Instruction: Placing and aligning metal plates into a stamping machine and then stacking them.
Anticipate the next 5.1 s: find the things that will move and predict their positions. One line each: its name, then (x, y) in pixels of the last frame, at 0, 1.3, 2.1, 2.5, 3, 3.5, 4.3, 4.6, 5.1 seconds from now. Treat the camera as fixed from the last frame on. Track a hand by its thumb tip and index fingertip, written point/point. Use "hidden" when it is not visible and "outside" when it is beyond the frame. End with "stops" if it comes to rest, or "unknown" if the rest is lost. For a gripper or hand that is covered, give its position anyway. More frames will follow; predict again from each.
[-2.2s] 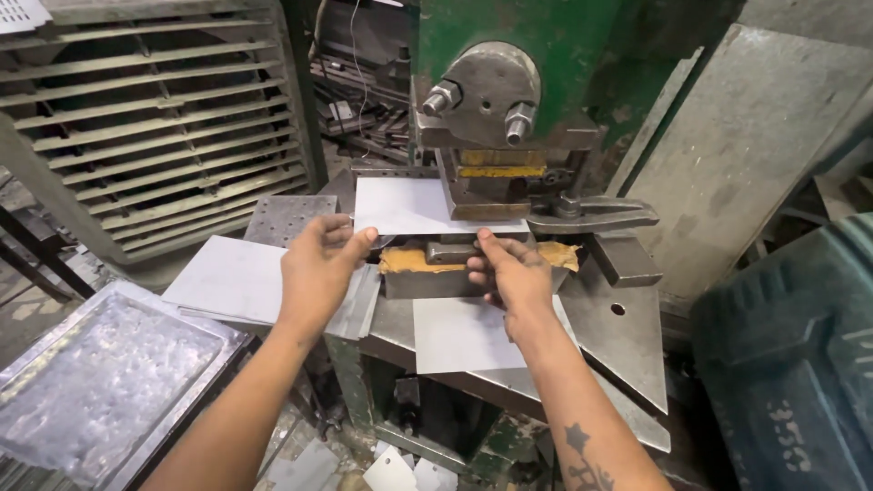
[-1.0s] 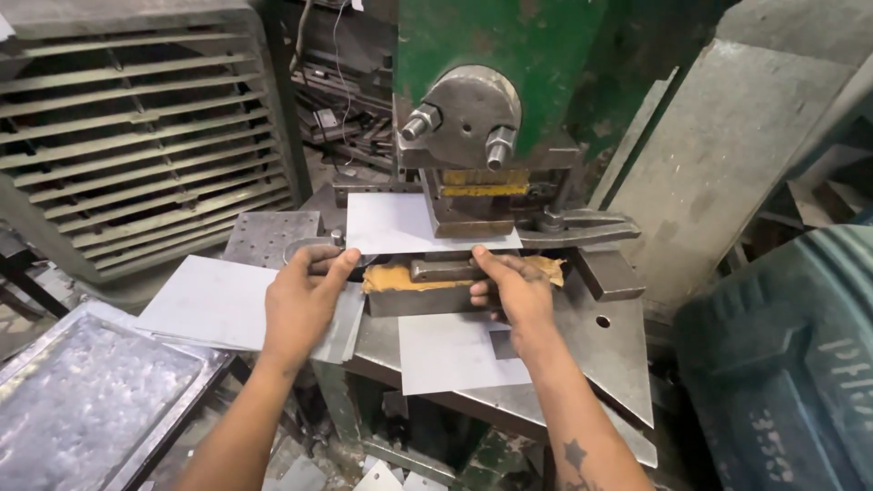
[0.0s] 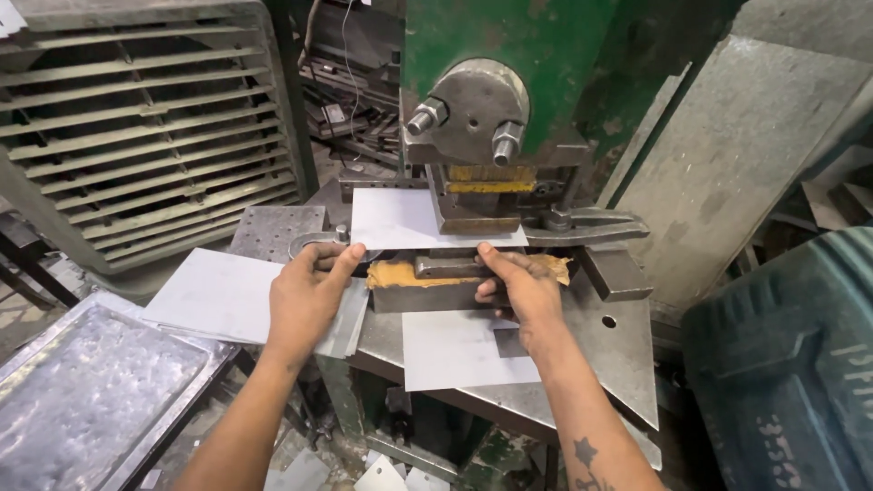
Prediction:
grey rectangular metal plate: (434, 220) (435, 220) (435, 212) (436, 223) (470, 324) (484, 355) stops
grey rectangular metal plate: (241, 297) (241, 297) (241, 297) (241, 297) (241, 297) (241, 297) (254, 294) (191, 286) (420, 269)
left hand: (362, 250)/(345, 257) (362, 252)/(347, 261) (359, 247)/(348, 255) (355, 255)/(354, 238) (332, 245)/(353, 268) (206, 251)/(160, 238) (159, 299)/(149, 306) (58, 269)/(75, 277) (317, 280)/(330, 278)
right hand: (485, 249)/(484, 265) (484, 250)/(482, 266) (489, 245)/(483, 267) (490, 246)/(485, 263) (524, 339)/(521, 352) (539, 361)/(529, 391) (521, 381)/(508, 407) (517, 381)/(504, 407) (481, 305)/(470, 308)

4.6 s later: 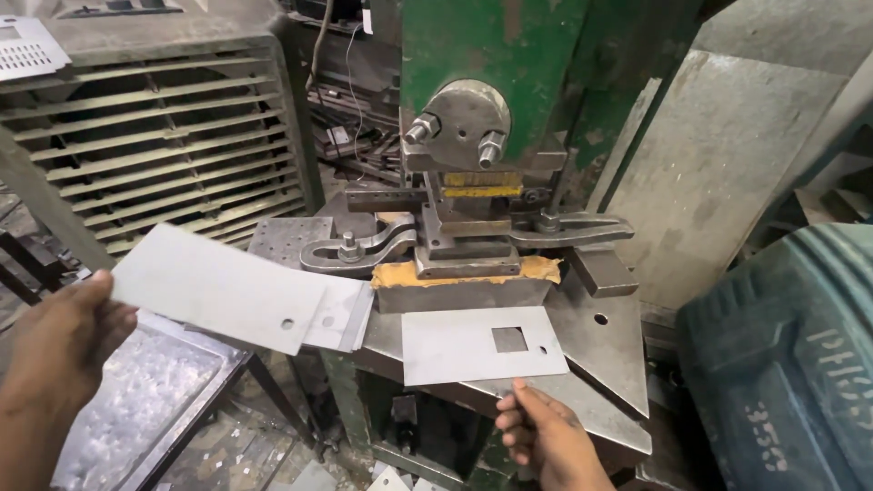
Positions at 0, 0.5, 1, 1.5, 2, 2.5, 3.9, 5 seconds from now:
grey rectangular metal plate: (221, 289) (425, 271) (434, 232) (438, 232) stops
left hand: (100, 277)/(113, 286) (332, 285)/(343, 284) (359, 263)/(358, 250) (383, 268)/(362, 249) (365, 264)/(351, 261) (368, 263)/(353, 267) (366, 261)/(356, 265) (368, 259)/(357, 255)
right hand: (519, 382)/(507, 408) (483, 307)/(473, 311) (487, 254)/(485, 268) (493, 254)/(491, 271) stops

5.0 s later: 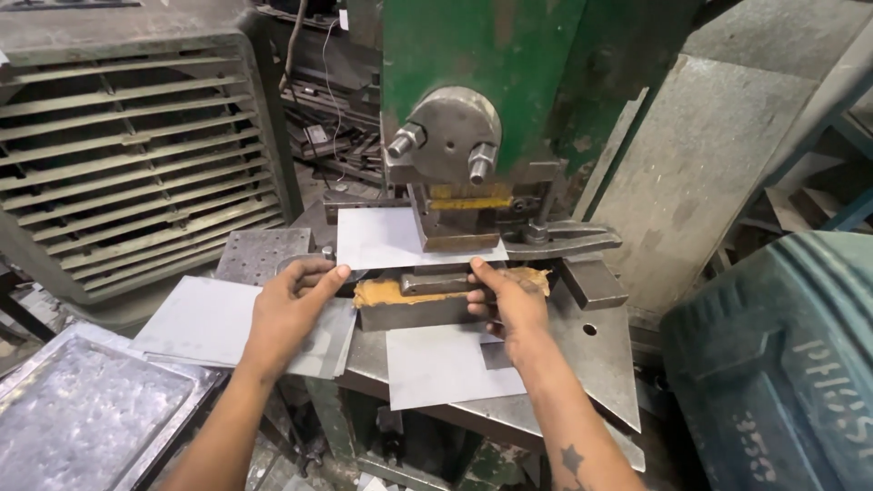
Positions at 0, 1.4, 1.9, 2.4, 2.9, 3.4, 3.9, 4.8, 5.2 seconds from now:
grey rectangular metal plate: (417, 239) (459, 365) (454, 371) stops
grey rectangular metal plate: (232, 325) (230, 296) (408, 295) (415, 242) stops
left hand: (342, 272)/(331, 267) (101, 275)/(119, 284) (313, 298)/(323, 296) (338, 273)/(340, 264) (346, 282)/(341, 261) (358, 279)/(325, 259) (354, 275)/(315, 265) (358, 277)/(316, 278) (359, 279)/(316, 280)
right hand: (476, 261)/(476, 281) (508, 375)/(493, 396) (447, 347)/(450, 327) (455, 269)/(452, 272) (456, 264)/(452, 275) (486, 266)/(480, 280) stops

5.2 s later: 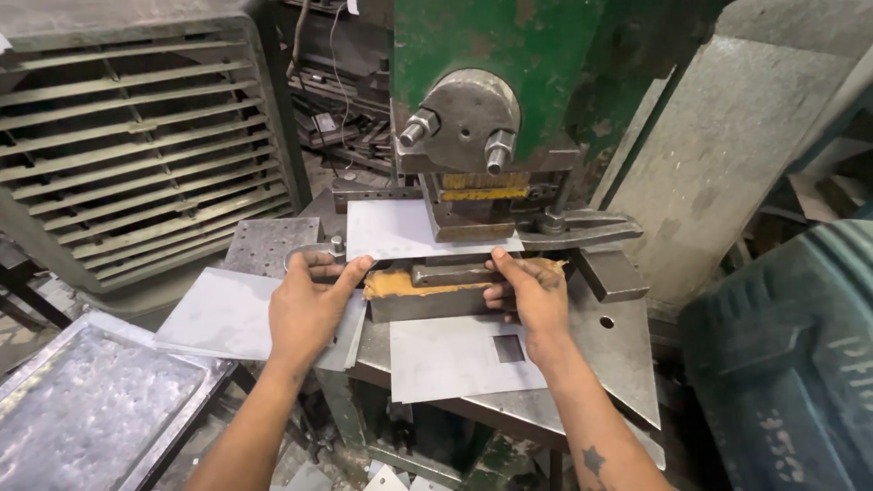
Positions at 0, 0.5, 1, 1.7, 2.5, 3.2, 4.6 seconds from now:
grey rectangular metal plate: (430, 230) (431, 231) (430, 231) (428, 230) (454, 341) (471, 352) (465, 369)
grey rectangular metal plate: (251, 316) (251, 316) (251, 316) (251, 316) (251, 316) (253, 317) (418, 234)
left hand: (369, 265)/(326, 266) (367, 263)/(325, 264) (368, 264)/(327, 265) (358, 265)/(351, 256) (363, 392)/(367, 396) (156, 316)/(163, 334) (344, 258)/(341, 248)
right hand: (498, 253)/(489, 270) (499, 253)/(491, 270) (499, 254)/(491, 270) (500, 252)/(491, 269) (487, 368)/(482, 371) (504, 365)/(493, 393) (471, 253)/(472, 261)

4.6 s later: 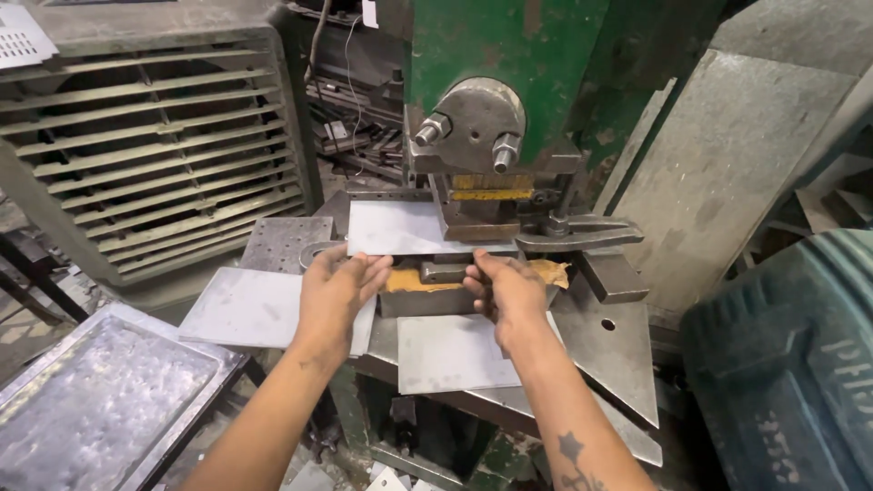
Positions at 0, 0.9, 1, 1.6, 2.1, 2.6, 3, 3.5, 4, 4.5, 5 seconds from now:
grey rectangular metal plate: (432, 228) (439, 230) (437, 231) (435, 230) (435, 227) (436, 223) (470, 266) (508, 354) (482, 362) stops
grey rectangular metal plate: (270, 308) (270, 308) (270, 308) (270, 308) (270, 308) (270, 308) (270, 308) (270, 308) (238, 317) (378, 306) (429, 256)
left hand: (359, 254)/(355, 246) (371, 258)/(346, 244) (369, 259)/(334, 245) (369, 261)/(351, 273) (369, 259)/(353, 272) (361, 253)/(352, 247) (381, 301)/(378, 299) (184, 325)/(194, 339) (133, 317)/(142, 324) (260, 294)/(277, 298) (342, 276)/(357, 277)
right hand: (480, 253)/(480, 261) (488, 253)/(489, 270) (489, 252)/(489, 270) (485, 255)/(484, 273) (487, 254)/(486, 271) (486, 251)/(487, 270) (489, 278)/(486, 285) (519, 362)/(512, 369) (519, 359)/(507, 385) (470, 368)/(465, 360) (483, 283)/(477, 284)

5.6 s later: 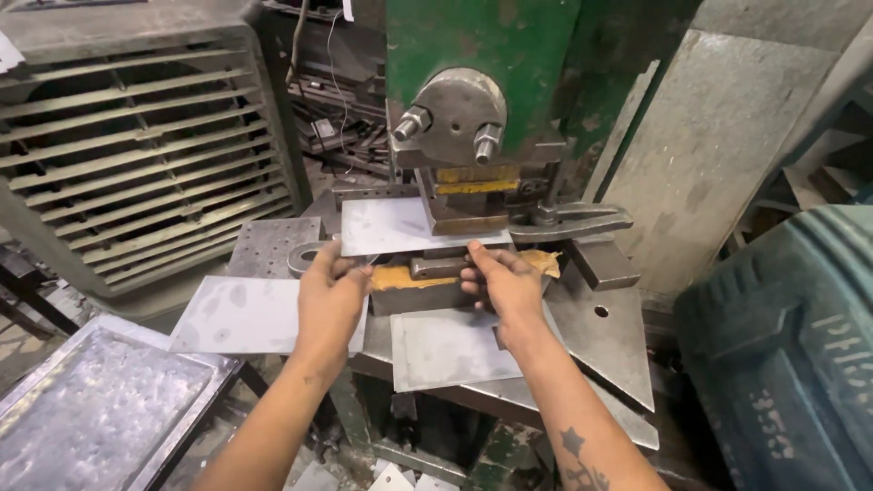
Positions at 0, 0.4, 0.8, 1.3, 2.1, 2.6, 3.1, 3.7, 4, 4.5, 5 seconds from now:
grey rectangular metal plate: (424, 226) (430, 226) (431, 226) (431, 227) (428, 226) (475, 323) (476, 340) stops
grey rectangular metal plate: (266, 315) (266, 315) (266, 315) (266, 315) (266, 315) (266, 315) (264, 314) (265, 295) (253, 300) (239, 307) (227, 322)
left hand: (362, 270)/(343, 241) (364, 256)/(341, 239) (364, 256)/(348, 260) (365, 255)/(349, 265) (362, 256)/(370, 259) (254, 323)/(232, 316) (154, 319)/(173, 343) (147, 277)/(167, 294) (149, 315)/(159, 325) (126, 327)/(147, 335) (109, 344)/(130, 358)
right hand: (474, 244)/(473, 259) (482, 243)/(480, 263) (485, 243)/(481, 262) (484, 245)/(481, 262) (485, 241)/(479, 260) (516, 338)/(506, 337) (512, 344)/(506, 373) (475, 355)/(466, 377) (473, 356)/(467, 380) (476, 363)/(468, 386) (480, 363)/(473, 385)

